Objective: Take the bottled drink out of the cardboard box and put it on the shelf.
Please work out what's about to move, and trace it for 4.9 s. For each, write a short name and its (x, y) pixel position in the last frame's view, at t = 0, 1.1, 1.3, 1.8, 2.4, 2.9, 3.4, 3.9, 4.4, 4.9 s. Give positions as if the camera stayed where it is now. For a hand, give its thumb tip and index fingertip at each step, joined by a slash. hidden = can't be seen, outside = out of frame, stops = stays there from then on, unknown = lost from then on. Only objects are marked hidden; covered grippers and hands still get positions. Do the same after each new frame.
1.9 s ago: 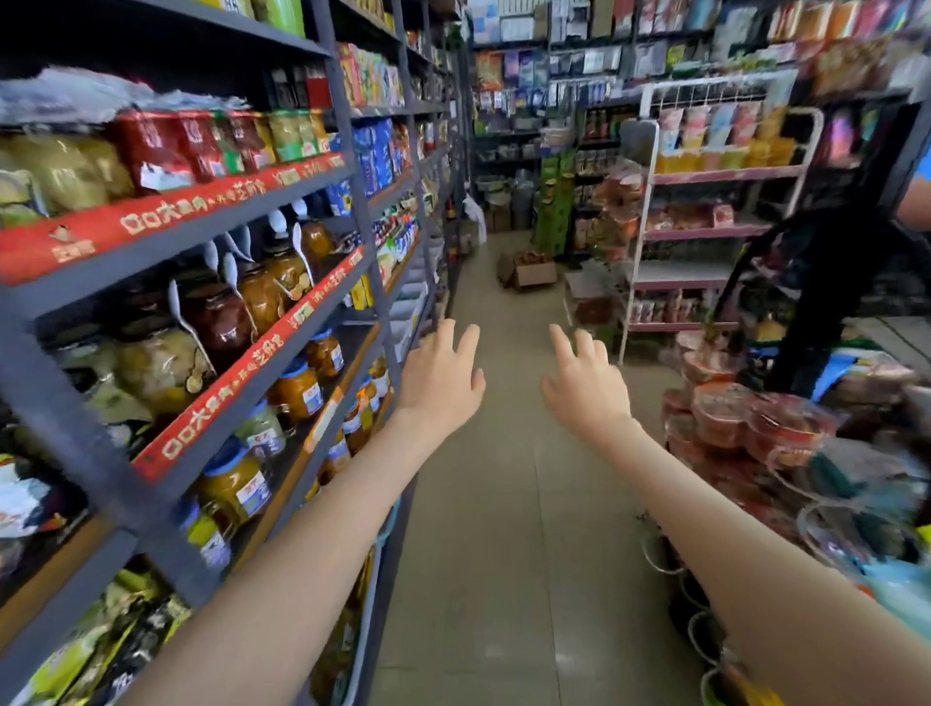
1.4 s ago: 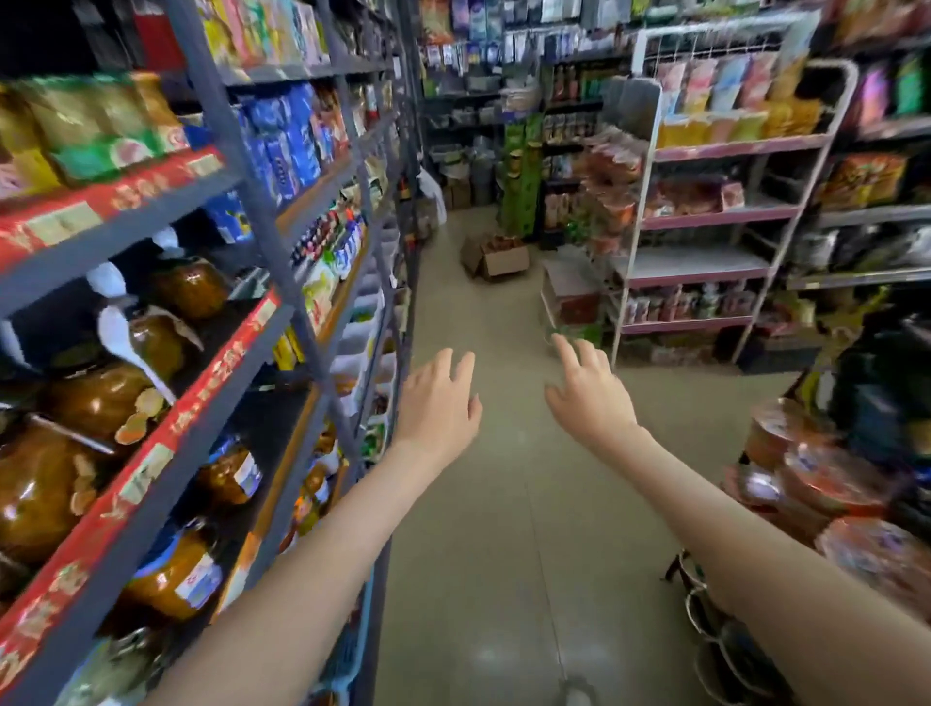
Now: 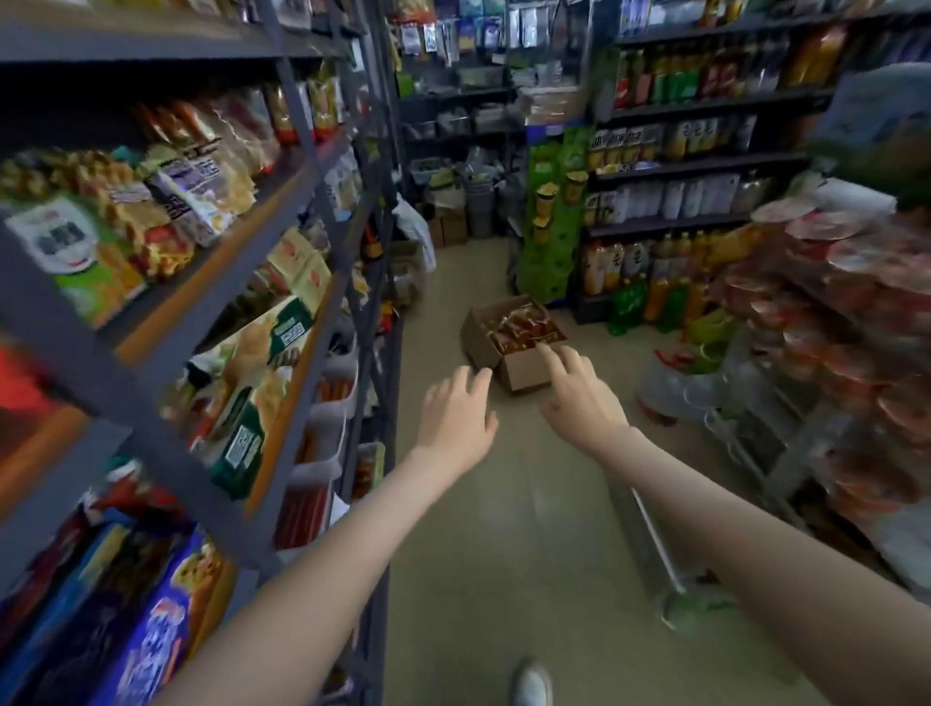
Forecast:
left hand: (493, 406)/(485, 364) (549, 206)/(551, 195) (564, 199)/(566, 189) (529, 202)/(521, 191) (514, 232)/(501, 232) (551, 285)/(536, 289) (540, 319)/(524, 313) (538, 323)/(523, 315) (549, 323)/(531, 320) (542, 313)/(528, 314)
right hand: (549, 396)/(545, 341) (580, 216)/(586, 198) (595, 205)/(598, 189) (551, 203)/(543, 188) (533, 227)/(517, 220) (554, 280)/(535, 281) (538, 317)/(525, 313) (542, 318)/(529, 313) (541, 317)/(527, 307) (548, 301)/(534, 304)

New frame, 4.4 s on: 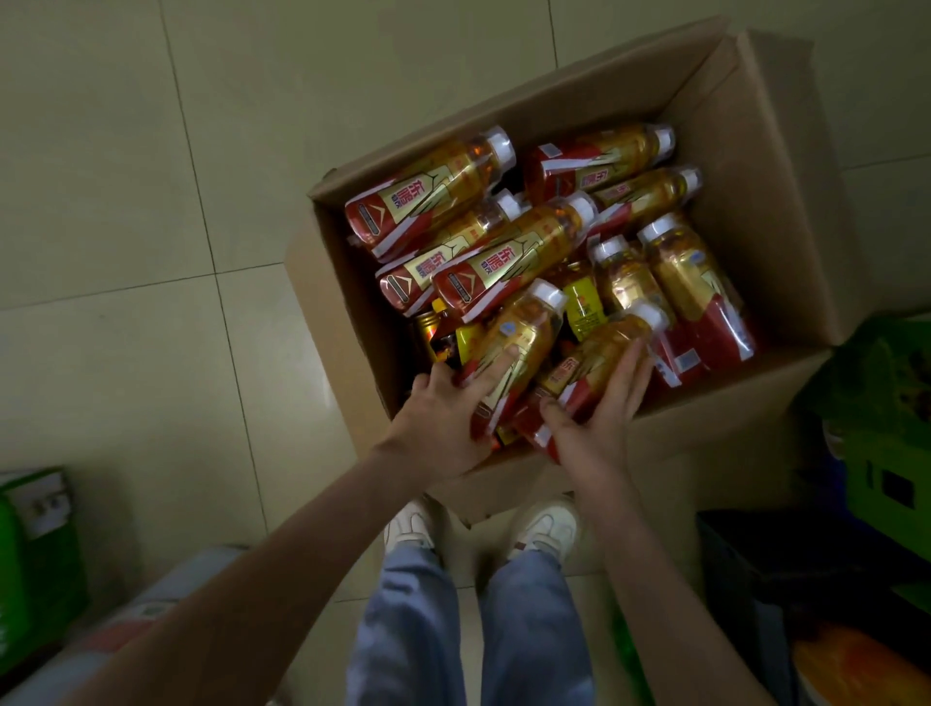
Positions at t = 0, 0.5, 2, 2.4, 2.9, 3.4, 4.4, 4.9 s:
gold and red drink bottle with white cap: (512, 354) (531, 377) hidden hidden hidden hidden hidden hidden
gold and red drink bottle with white cap: (589, 376) (589, 425) hidden hidden hidden hidden hidden hidden
left hand: (499, 429)/(513, 344) (537, 410)/(547, 331) unknown
right hand: (546, 397)/(643, 331) (583, 461)/(632, 373) unknown

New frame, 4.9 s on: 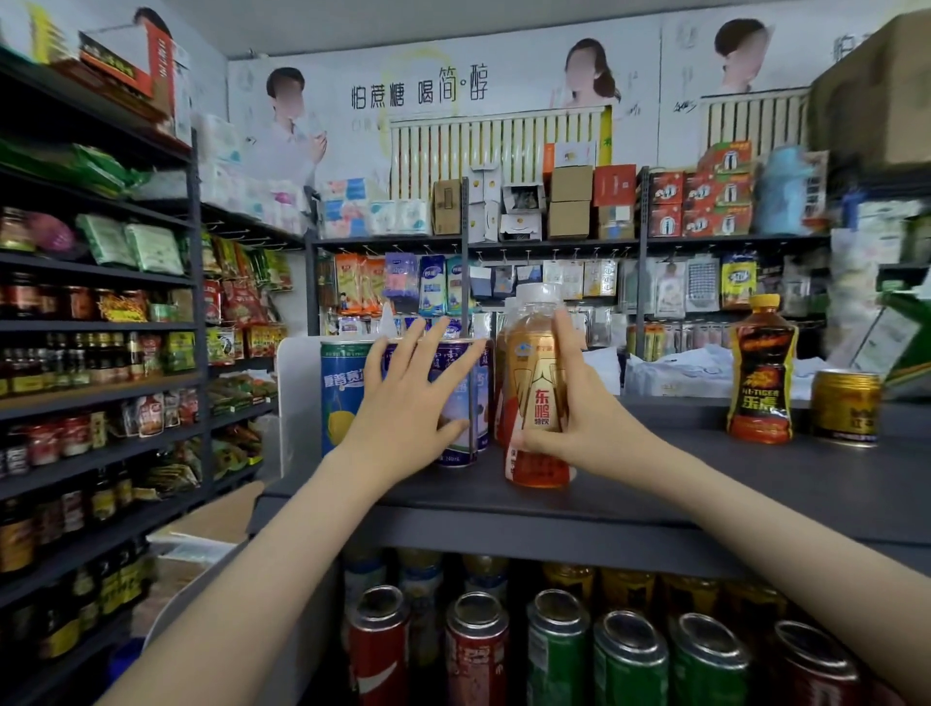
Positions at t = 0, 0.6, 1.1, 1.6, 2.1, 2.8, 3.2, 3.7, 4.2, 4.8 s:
gold and red drink bottle with white cap: (538, 390) (524, 380) (520, 383) stops
left hand: (465, 416)/(478, 335) (458, 422)/(477, 352) (464, 443)/(470, 375) outside unknown
right hand: (508, 432)/(562, 300) (496, 427)/(524, 317) (510, 418)/(522, 331) outside outside outside outside outside outside outside

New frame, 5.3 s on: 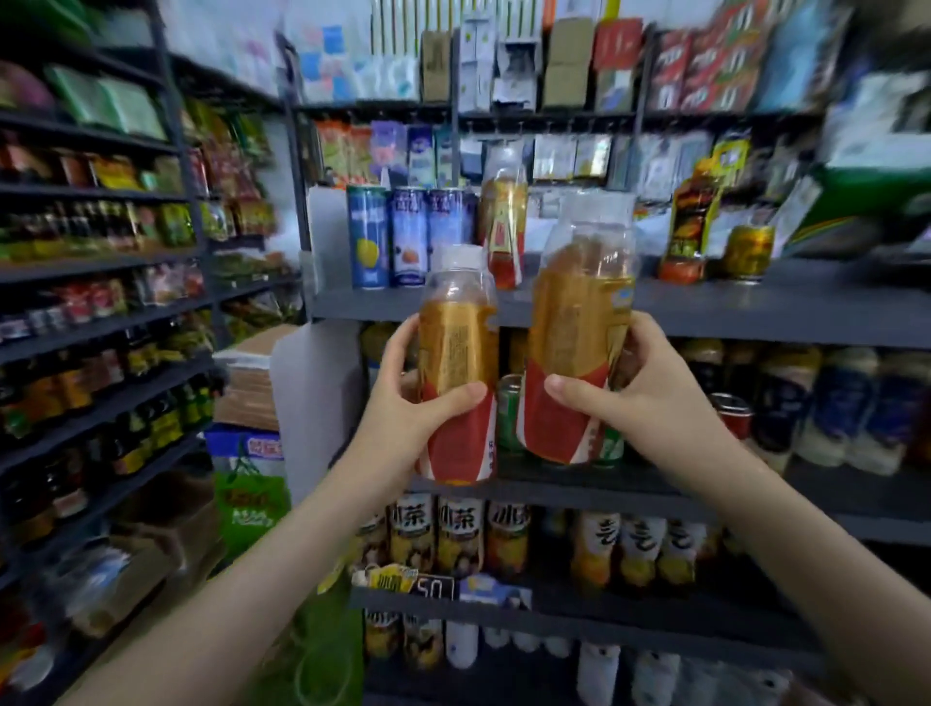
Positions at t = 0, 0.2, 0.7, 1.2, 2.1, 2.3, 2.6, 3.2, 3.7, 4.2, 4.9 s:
gold and red drink bottle with white cap: (457, 364) (456, 284) (421, 217) (412, 215) (581, 213) (594, 214) (583, 216) (555, 220) (547, 214) (544, 225) (544, 225)
gold and red drink bottle with white cap: (579, 328) (586, 228) (509, 221) (497, 219) (497, 222) (497, 224) (498, 225) (503, 233) stops
left hand: (482, 388)/(429, 310) (482, 309)/(427, 236) (451, 238)/(395, 185) (435, 236)/(379, 181) (527, 205)/(511, 155) (524, 259)/(512, 174) (518, 269)/(518, 184) (517, 262)/(529, 191) (515, 263)/(527, 195) (515, 261)/(523, 200) (325, 594)/(314, 546)
right hand: (543, 381)/(579, 322) (545, 273)/(593, 226) (478, 242)/(536, 163) (467, 269)/(500, 173) (555, 258)/(603, 159) (562, 251)/(619, 154) (565, 270)/(602, 164) (538, 262)/(550, 187) (530, 258)/(544, 188) (573, 259)/(601, 214) (355, 548)/(352, 518)

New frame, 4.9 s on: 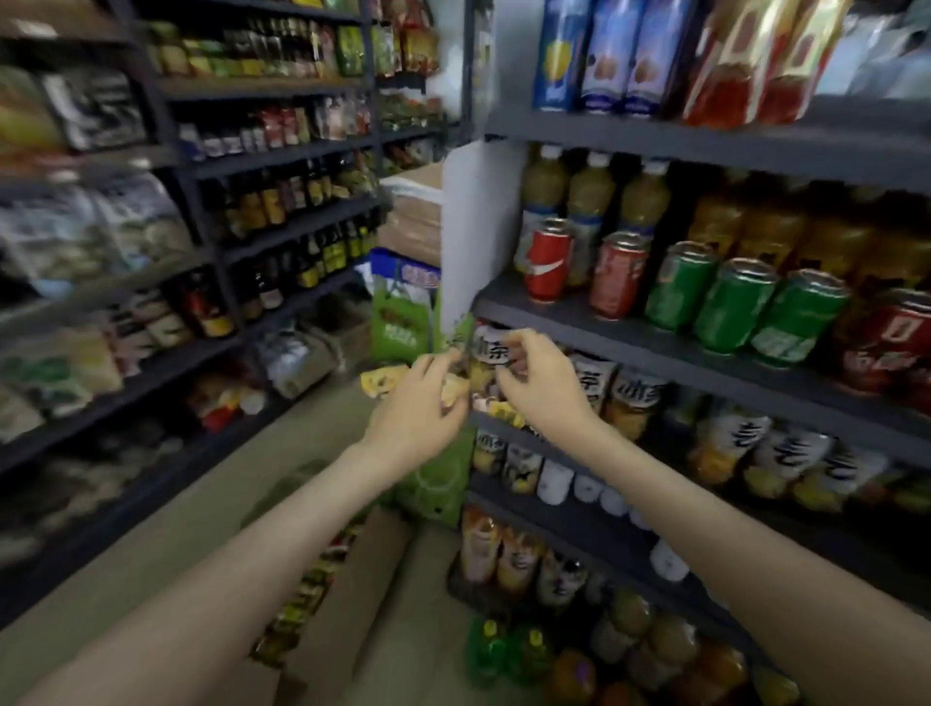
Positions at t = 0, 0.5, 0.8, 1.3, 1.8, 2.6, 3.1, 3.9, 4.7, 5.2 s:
gold and red drink bottle with white cap: hidden hidden (220, 576) (220, 576) (217, 568) (160, 588) (171, 474) (605, 328) outside outside
gold and red drink bottle with white cap: hidden hidden (246, 586) (246, 586) (243, 582) (223, 553) (235, 460) (691, 337) outside outside
left hand: (466, 392)/(461, 353) (199, 499)/(194, 481) (161, 536)/(158, 526) (227, 608)/(224, 579) (227, 584)/(220, 559) (162, 585)/(139, 586) (163, 474)/(157, 462) (619, 376)/(594, 284) outside outside
right hand: (496, 363)/(497, 339) (281, 452)/(282, 426) (246, 507)/(243, 484) (270, 573)/(259, 544) (248, 580)/(243, 553) (209, 554)/(218, 512) (212, 454)/(247, 428) (681, 347)/(751, 242) outside outside

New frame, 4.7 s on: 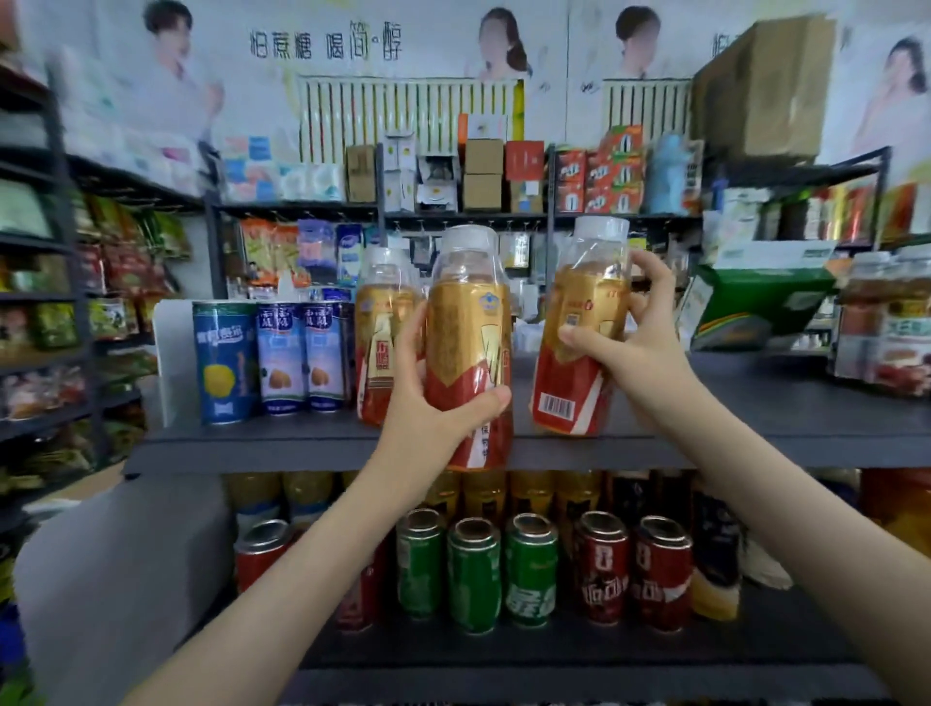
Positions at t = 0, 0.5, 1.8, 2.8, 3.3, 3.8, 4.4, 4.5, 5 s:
gold and red drink bottle with white cap: (468, 349) (493, 328) (442, 329) (450, 328) (450, 328) hidden hidden hidden hidden
gold and red drink bottle with white cap: (582, 328) (573, 334) (545, 322) (569, 333) (558, 331) (447, 332) (447, 331) (445, 333) (431, 328)
left hand: (505, 395)/(438, 301) (531, 357)/(461, 282) (397, 387)/(395, 297) (547, 371)/(552, 305) (465, 338)/(478, 305) (400, 386)/(390, 302) (391, 387)/(398, 316) (393, 386)/(398, 315) (335, 465)/(328, 404)
right hand: (563, 331)/(620, 256) (540, 341)/(591, 266) (434, 368)/(448, 277) (551, 362)/(590, 298) (525, 358)/(586, 296) (450, 365)/(451, 319) (453, 356)/(474, 278) (451, 355)/(472, 278) (398, 426)/(406, 356)

